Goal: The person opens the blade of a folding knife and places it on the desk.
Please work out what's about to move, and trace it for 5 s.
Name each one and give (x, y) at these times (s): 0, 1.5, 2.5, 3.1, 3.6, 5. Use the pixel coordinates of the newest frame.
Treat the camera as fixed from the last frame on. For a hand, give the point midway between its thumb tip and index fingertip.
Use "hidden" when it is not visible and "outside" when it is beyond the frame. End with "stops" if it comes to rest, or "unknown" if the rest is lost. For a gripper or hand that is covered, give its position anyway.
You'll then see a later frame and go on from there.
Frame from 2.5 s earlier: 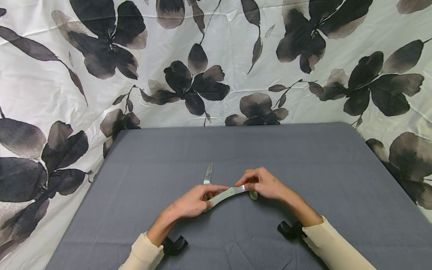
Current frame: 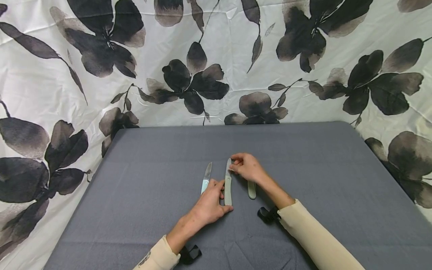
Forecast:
pale green folding knife: (228, 184) (229, 163) stops
pale green folding knife: (252, 187) (252, 187) (252, 180) (254, 182) (247, 185) (251, 163)
left hand: (234, 195) (257, 189) (257, 191) (258, 191) (257, 189) (251, 171)
right hand: (235, 162) (260, 168) (255, 173) (257, 174) (256, 173) (252, 165)

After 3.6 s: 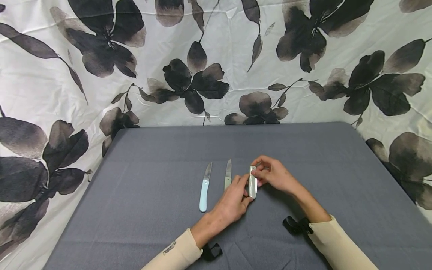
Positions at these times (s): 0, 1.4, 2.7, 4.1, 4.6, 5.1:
pale green folding knife: (252, 182) (248, 169) (243, 173) stops
left hand: (259, 186) (253, 169) (248, 174) stops
right hand: (257, 170) (253, 162) (254, 167) (260, 170) stops

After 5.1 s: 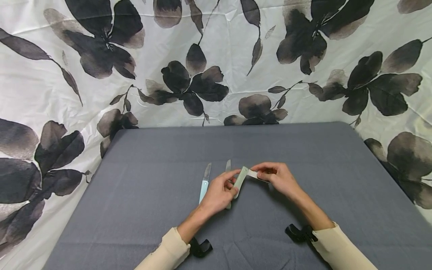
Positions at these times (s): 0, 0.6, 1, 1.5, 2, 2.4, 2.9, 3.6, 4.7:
pale green folding knife: (241, 178) (241, 182) (242, 183) (243, 184) (244, 186) (244, 188) (246, 185) (245, 189) (252, 189)
left hand: (244, 179) (244, 184) (244, 186) (244, 187) (246, 189) (246, 190) (246, 188) (246, 192) (258, 202)

